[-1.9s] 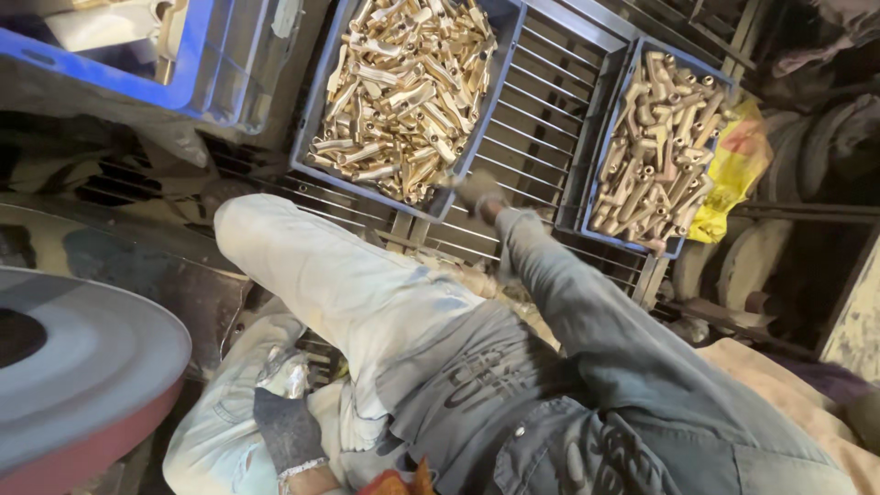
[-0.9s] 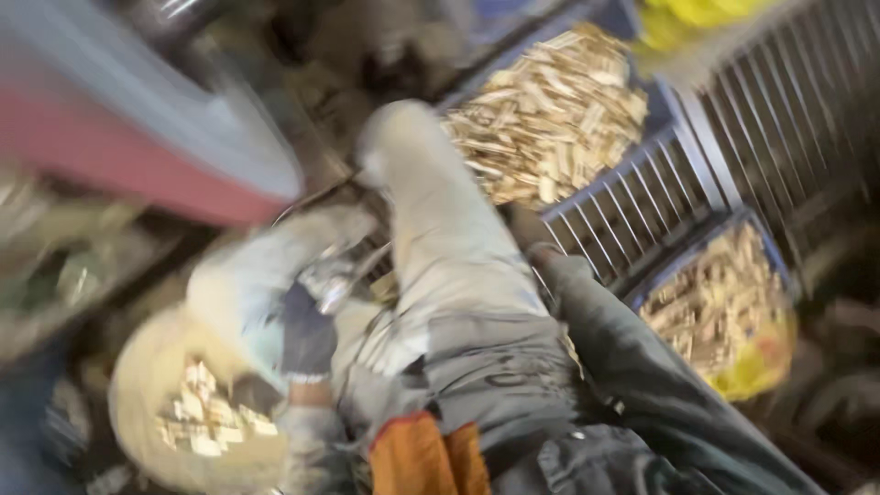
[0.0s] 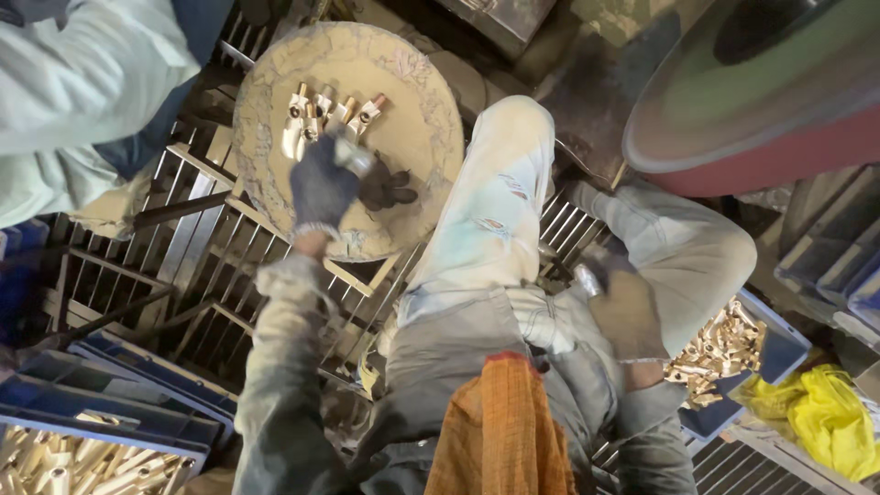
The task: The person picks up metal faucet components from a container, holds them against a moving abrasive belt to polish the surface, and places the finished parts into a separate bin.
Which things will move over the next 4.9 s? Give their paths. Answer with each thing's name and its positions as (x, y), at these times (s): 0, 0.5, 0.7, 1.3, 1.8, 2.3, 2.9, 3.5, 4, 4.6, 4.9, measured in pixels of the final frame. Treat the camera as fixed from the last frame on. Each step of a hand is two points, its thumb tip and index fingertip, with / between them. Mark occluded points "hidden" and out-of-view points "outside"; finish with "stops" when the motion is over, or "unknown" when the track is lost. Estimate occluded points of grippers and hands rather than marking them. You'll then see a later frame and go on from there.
shiny brass faucet body: (362, 120) (362, 103) (362, 96) (363, 76) (606, 237) (682, 295) (696, 227) (699, 192) (699, 192) (699, 193) (677, 231)
left hand: (369, 157)/(347, 134) (366, 93)/(359, 80) (371, 95)/(367, 87) (365, 86)/(345, 68) (576, 241)/(583, 200) (631, 290)/(666, 238) (658, 238)/(648, 189) (656, 196)/(645, 165) (675, 182)/(664, 176) (656, 194)/(657, 163) (641, 238)/(637, 193)
right hand: (589, 280)/(593, 253) (578, 244)/(588, 224) (582, 245)/(587, 221) (587, 240)/(592, 218) (631, 282)/(631, 253) (691, 338)/(718, 289) (713, 251)/(739, 220) (734, 198)/(742, 183) (761, 170)/(736, 173) (724, 217)/(737, 199) (734, 237)/(715, 234)

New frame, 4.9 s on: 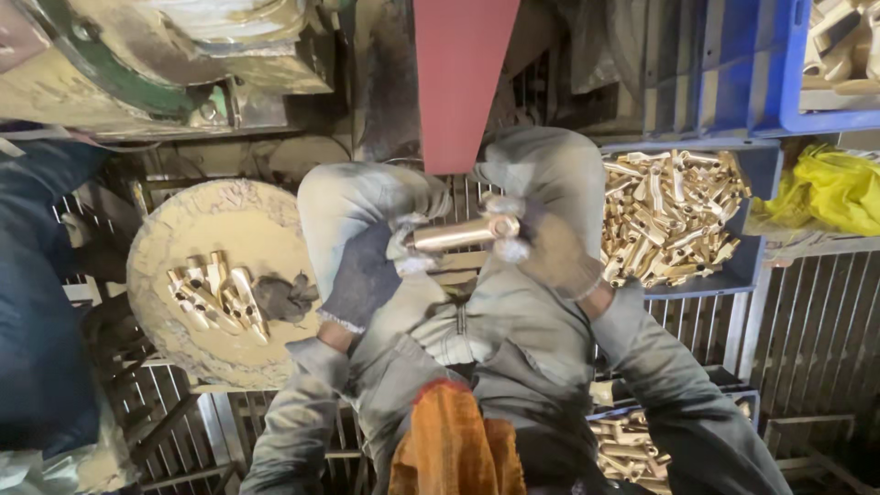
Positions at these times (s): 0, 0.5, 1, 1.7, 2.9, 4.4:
shiny brass faucet body: (461, 232) (448, 193) (442, 191) (512, 284) (474, 237) (471, 187)
left hand: (433, 262)/(410, 225) (424, 211)/(406, 192) (416, 202)/(404, 179) (450, 321)/(449, 289) (427, 265)/(413, 235) (429, 211)/(420, 200)
right hand: (511, 200)/(497, 208) (475, 177)/(486, 160) (476, 168)/(477, 157) (507, 264)/(487, 272) (485, 252)/(495, 206) (485, 188)/(490, 160)

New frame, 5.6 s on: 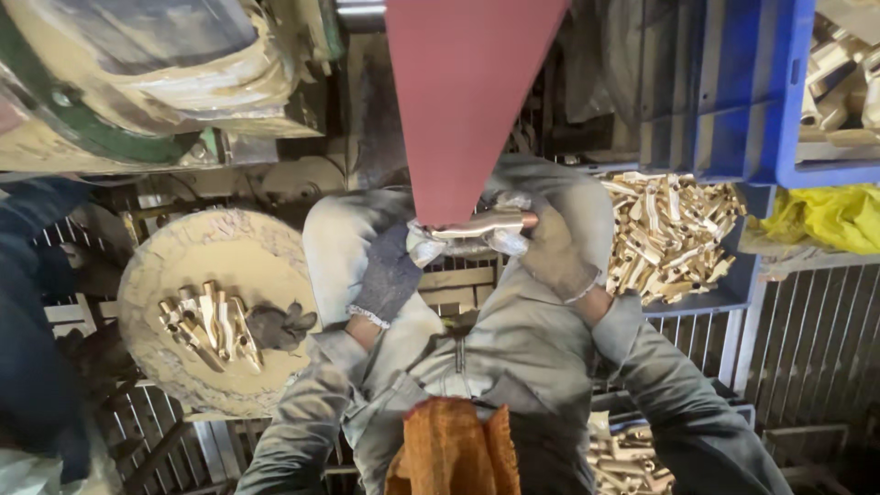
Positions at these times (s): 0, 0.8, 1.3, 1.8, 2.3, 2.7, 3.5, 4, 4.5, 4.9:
shiny brass faucet body: (478, 224) (455, 323) (455, 271) (459, 272) (464, 250) (465, 265) (470, 240) (469, 229) (496, 277) hidden
left hand: (437, 242)/(432, 224) (445, 353)/(444, 307) (451, 292)/(442, 257) (431, 255)/(427, 236) (448, 256)/(442, 231) (435, 261)/(441, 243) (449, 256)/(446, 238) (455, 256)/(461, 239) (481, 268)/(486, 247) (468, 288)/(477, 268)
right hand: (488, 231)/(496, 199) (471, 341)/(479, 278) (460, 295)/(460, 267) (463, 290)/(463, 285) (481, 273)/(472, 244) (463, 270)/(460, 274) (496, 258)/(487, 236) (505, 238)/(497, 215) (537, 283)/(525, 259) (680, 321)/(664, 337)

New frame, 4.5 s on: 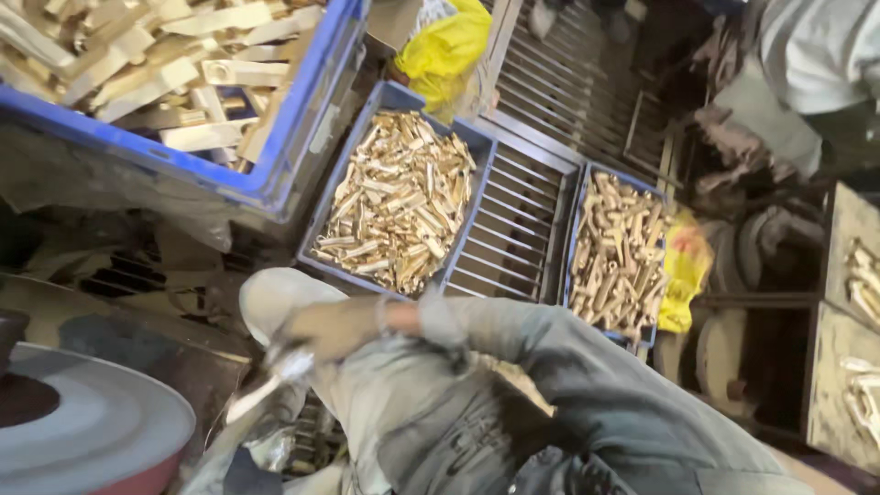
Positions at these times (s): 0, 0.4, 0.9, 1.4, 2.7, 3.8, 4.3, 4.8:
brass faucet body with dull patches: hidden hidden hidden hidden outside hidden outside (222, 494)
left hand: (289, 374)/(282, 354) (313, 387)/(308, 365) (326, 405)/(322, 379) (326, 404)/(315, 384) outside outside outside outside
right hand: (292, 364)/(275, 355) (466, 246)/(476, 261) (466, 275)/(485, 280) (486, 188)/(493, 183) (341, 415)/(316, 406) (242, 472)/(221, 461) (241, 482)/(221, 473) (249, 469)/(246, 440)

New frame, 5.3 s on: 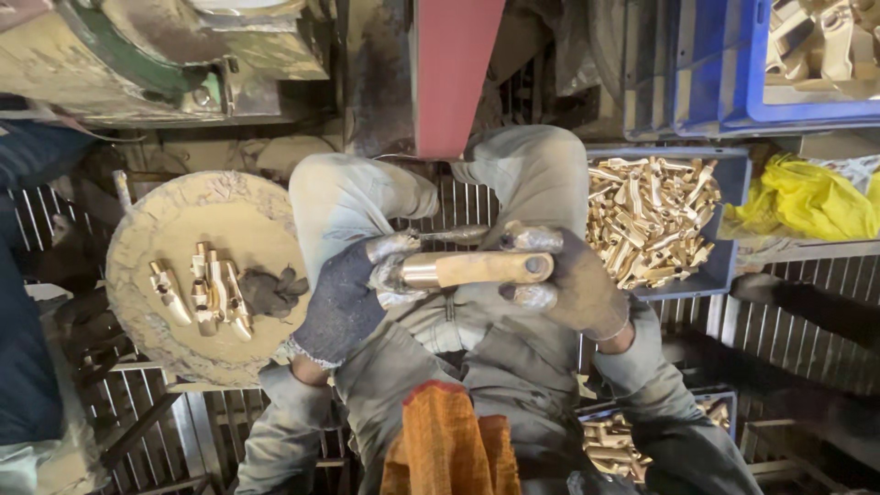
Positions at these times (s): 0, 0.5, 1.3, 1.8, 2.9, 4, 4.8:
brass faucet body with dull patches: (476, 269) (461, 185) (433, 178) (449, 179) (438, 183) (448, 184) (460, 205)
left hand: (420, 289)/(410, 239) (413, 216)/(386, 190) (412, 186)/(404, 179) (407, 202)/(387, 182) (418, 196)/(408, 190) (391, 210)/(374, 182) (403, 242)/(396, 206)
right hand: (509, 289)/(509, 242) (482, 191)/(485, 159) (472, 142)/(476, 142) (473, 176)/(479, 154) (484, 150)/(480, 148) (472, 188)/(473, 166) (488, 203)/(482, 184)

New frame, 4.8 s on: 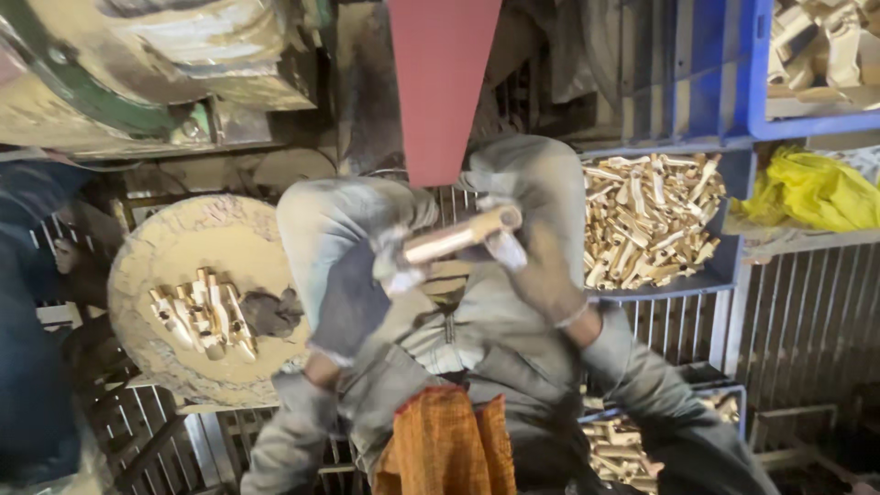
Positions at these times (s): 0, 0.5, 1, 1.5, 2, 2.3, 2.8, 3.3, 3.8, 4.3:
brass faucet body with dull patches: (462, 235) (505, 278) (456, 307) (470, 277) (463, 196) (459, 195) (465, 218) (470, 242) (469, 196) (471, 194)
left hand: (406, 272)/(397, 236) (452, 331)/(451, 306) (406, 325)/(398, 291) (413, 309)/(397, 271) (412, 229)/(401, 206) (412, 220)/(405, 202) (395, 224)/(402, 207) (420, 264)/(409, 229) (420, 221)/(412, 207) (421, 217)/(420, 203)
right hand: (490, 233)/(484, 209) (512, 264)/(495, 270) (484, 340)/(465, 289) (497, 293)/(501, 242) (478, 213)/(493, 163) (473, 195)/(490, 164) (472, 167)/(473, 169) (510, 213)/(493, 210) (484, 200)/(491, 171) (489, 204)/(494, 174)

